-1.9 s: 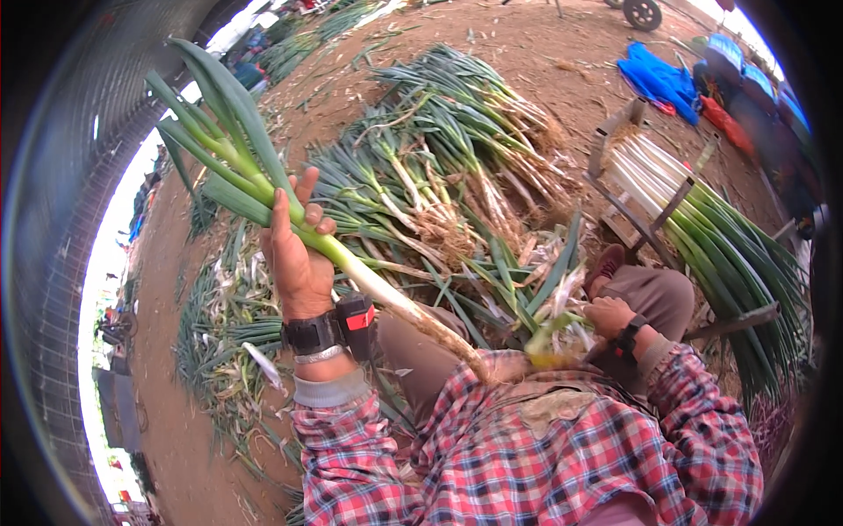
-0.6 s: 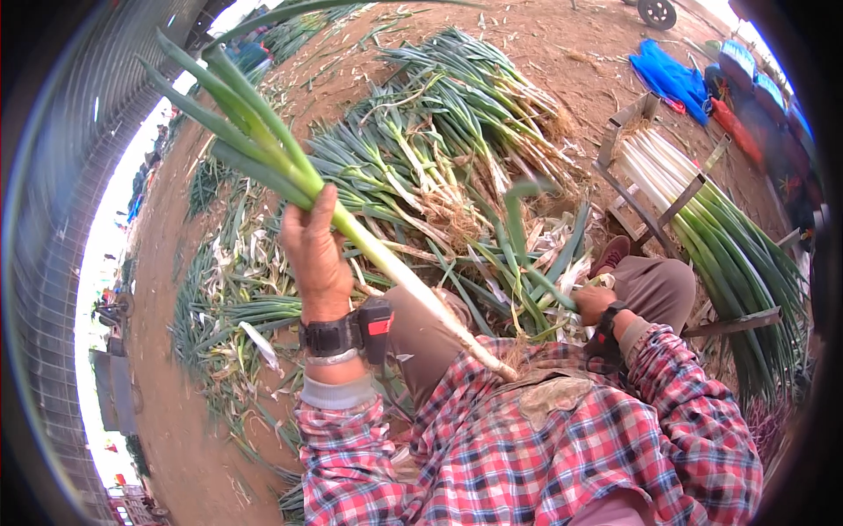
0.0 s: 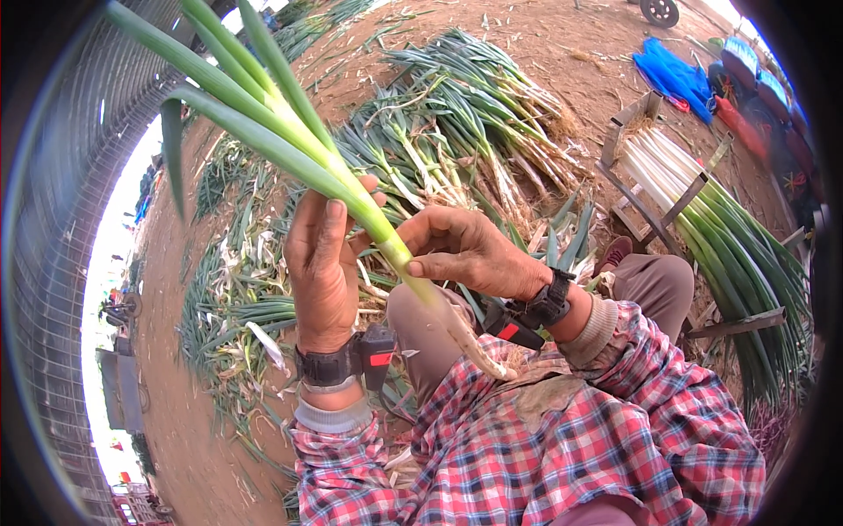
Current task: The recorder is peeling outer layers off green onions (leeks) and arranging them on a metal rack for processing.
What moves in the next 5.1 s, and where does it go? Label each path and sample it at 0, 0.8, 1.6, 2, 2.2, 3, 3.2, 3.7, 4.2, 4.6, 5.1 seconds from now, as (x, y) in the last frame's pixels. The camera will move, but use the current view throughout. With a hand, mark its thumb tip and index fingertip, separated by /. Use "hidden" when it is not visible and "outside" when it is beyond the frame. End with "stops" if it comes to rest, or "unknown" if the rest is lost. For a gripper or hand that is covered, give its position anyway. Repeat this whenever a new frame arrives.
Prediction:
long green onion with slender leaves: (369, 217) (375, 234) (372, 257) (385, 261) (388, 265) (267, 279) (285, 279) (299, 285) (301, 284) (348, 294) (323, 295)
left hand: (329, 201)/(341, 169) (360, 209)/(362, 196) (353, 225)/(359, 224) (345, 217)/(366, 210) (336, 215)/(357, 204) (199, 250)/(218, 247) (209, 263)/(233, 253) (227, 270)/(240, 262) (220, 266)/(235, 249) (231, 262)/(258, 252) (200, 260)/(227, 245)
right hand: (411, 269)/(398, 247) (414, 280)/(410, 250) (411, 300)/(419, 291) (433, 304)/(426, 282) (439, 312)/(425, 294) (513, 302)/(502, 278) (417, 316)/(415, 303) (430, 323)/(433, 312) (487, 349)/(494, 340) (593, 372)/(602, 358) (499, 355)/(505, 325)

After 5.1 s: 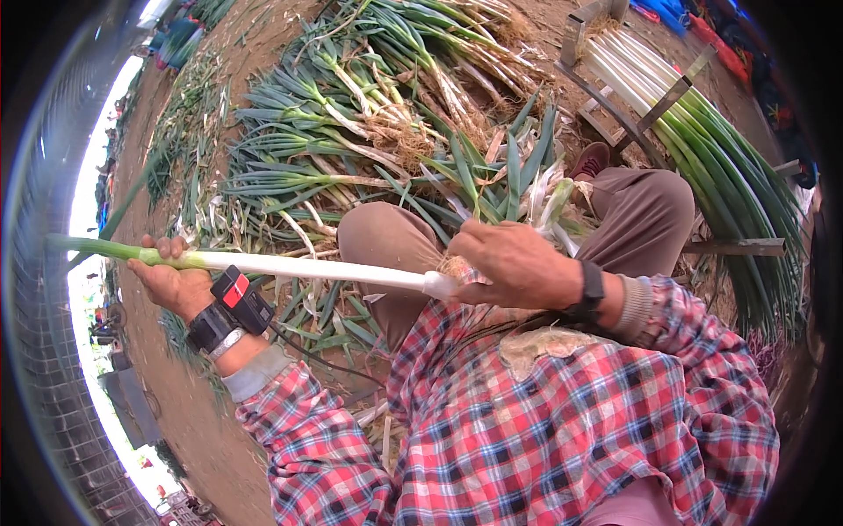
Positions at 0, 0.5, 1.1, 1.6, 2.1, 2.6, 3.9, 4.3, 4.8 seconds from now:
long green onion with slender leaves: (244, 263) (286, 259) (295, 241) (308, 246) (318, 252) (254, 232) outside outside (230, 98)
left hand: (130, 263)/(150, 237) (189, 245)/(209, 231) (180, 229)/(203, 213) (194, 237)/(215, 225) (222, 229)/(240, 222) (185, 225)/(196, 194) outside outside (169, 102)/(193, 57)
right hand: (460, 292)/(462, 255) (486, 334)/(508, 315) (482, 299)/(501, 276) (478, 295)/(498, 283) (498, 347)/(520, 338) (525, 245)/(508, 193) (655, 179)/(666, 166) (625, 146)/(564, 121) (448, 229)/(403, 240)

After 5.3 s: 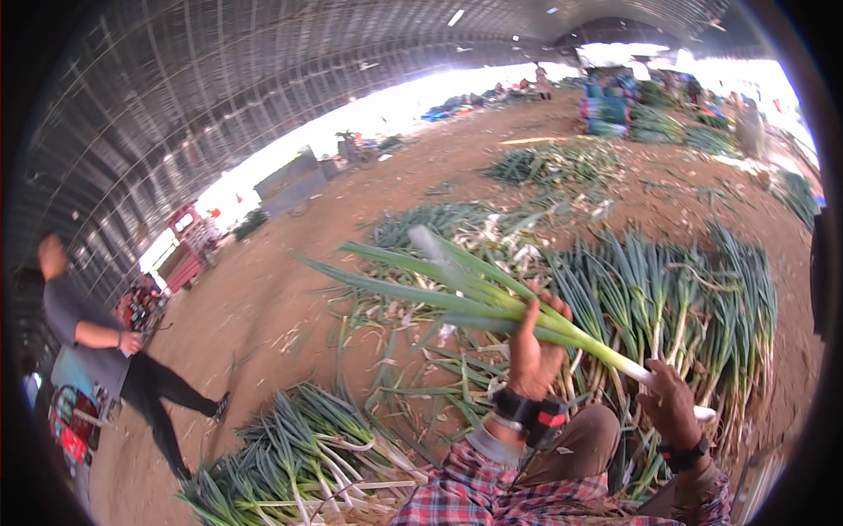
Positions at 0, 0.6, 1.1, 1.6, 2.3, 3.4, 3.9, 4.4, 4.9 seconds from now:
long green onion with slender leaves: (573, 335) (583, 327) (757, 385) hidden hidden hidden hidden hidden hidden
left hand: (536, 301)/(537, 284) (514, 300)/(522, 286) (731, 320)/(755, 315) unknown
right hand: (641, 402)/(649, 371) (714, 384)/(728, 365) (777, 390)/(772, 364) unknown

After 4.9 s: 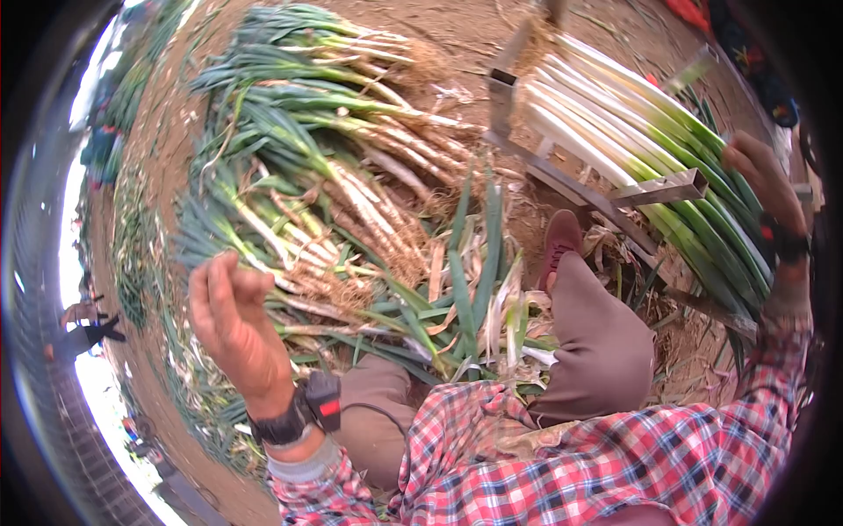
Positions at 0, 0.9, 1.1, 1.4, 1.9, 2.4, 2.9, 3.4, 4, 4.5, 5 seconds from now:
thick green onion with curved stalk: (310, 158) (236, 215) (237, 216) (244, 253) (246, 427) (304, 511) outside (231, 491) outside outside outside
left hand: (223, 265)/(235, 252) (324, 390)/(324, 374) (302, 390)/(302, 374) (284, 359)/(296, 337) (217, 382)/(237, 362) (250, 495)/(264, 440) outside/(261, 489) (153, 495)/(158, 479) (180, 525)/(172, 497) outside/(168, 509) outside
right hand: (732, 155)/(733, 156) (296, 276)/(293, 263) (301, 262)/(301, 257) (323, 288)/(322, 276) (448, 484)/(429, 452) (300, 522)/(282, 500) outside (512, 391)/(531, 367) outside/(262, 525) outside outside

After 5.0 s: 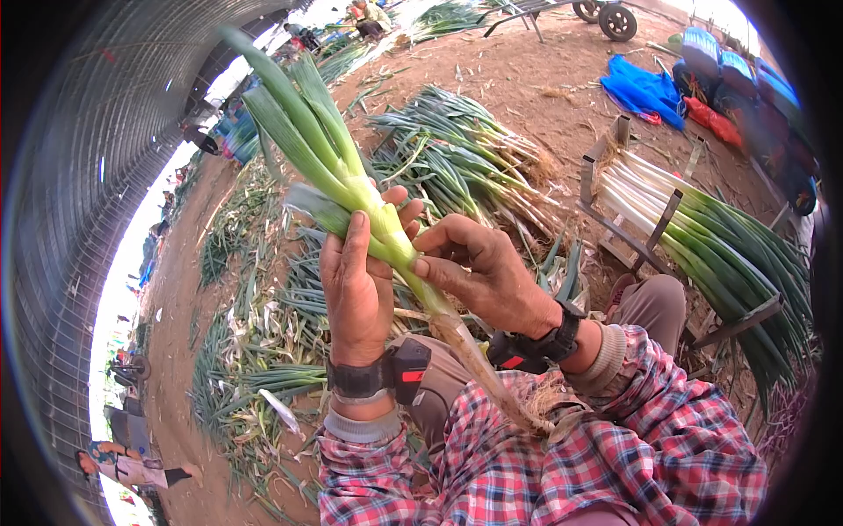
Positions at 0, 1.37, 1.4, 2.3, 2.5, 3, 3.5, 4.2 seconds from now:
thick green onion with curved stalk: (408, 266) (437, 269) (436, 269) (442, 265) (424, 250) (436, 257) (445, 280) (361, 284)
left hand: (354, 213)/(371, 186) (401, 261)/(408, 279) (397, 260)/(406, 273) (394, 210)/(416, 217) (397, 217)/(401, 219) (409, 221)/(411, 221) (393, 234)/(402, 225) (299, 232)/(322, 220)
right hand: (418, 270)/(423, 255) (465, 341)/(472, 291) (466, 342)/(473, 292) (455, 315)/(471, 278) (435, 280)/(456, 269) (444, 268)/(458, 268) (532, 298)/(508, 310) (501, 341)/(509, 321)

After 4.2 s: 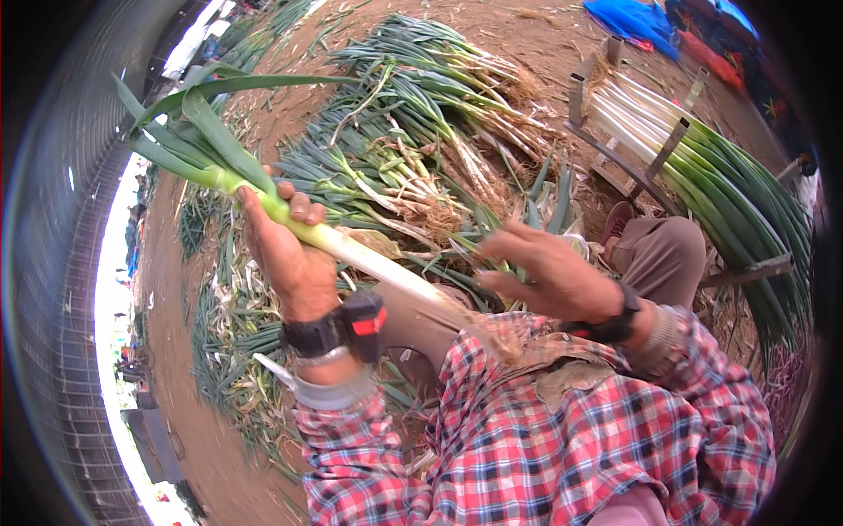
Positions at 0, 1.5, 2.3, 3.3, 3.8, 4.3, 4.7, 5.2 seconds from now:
thick green onion with curved stalk: (320, 235) (374, 228) (308, 234) (351, 178) (707, 17) (709, 98) (705, 124) (678, 138)
left hand: (239, 189)/(267, 169) (314, 180)/(345, 149) (211, 217)/(242, 196) (282, 166)/(286, 151) (611, 40)/(614, 41) (625, 95)/(620, 92) (632, 124)/(628, 109) (628, 119)/(630, 96)
right hand: (490, 288)/(498, 262) (465, 267)/(464, 260) (525, 304)/(529, 297) (532, 284)/(518, 242) (733, 47)/(718, 19) unknown

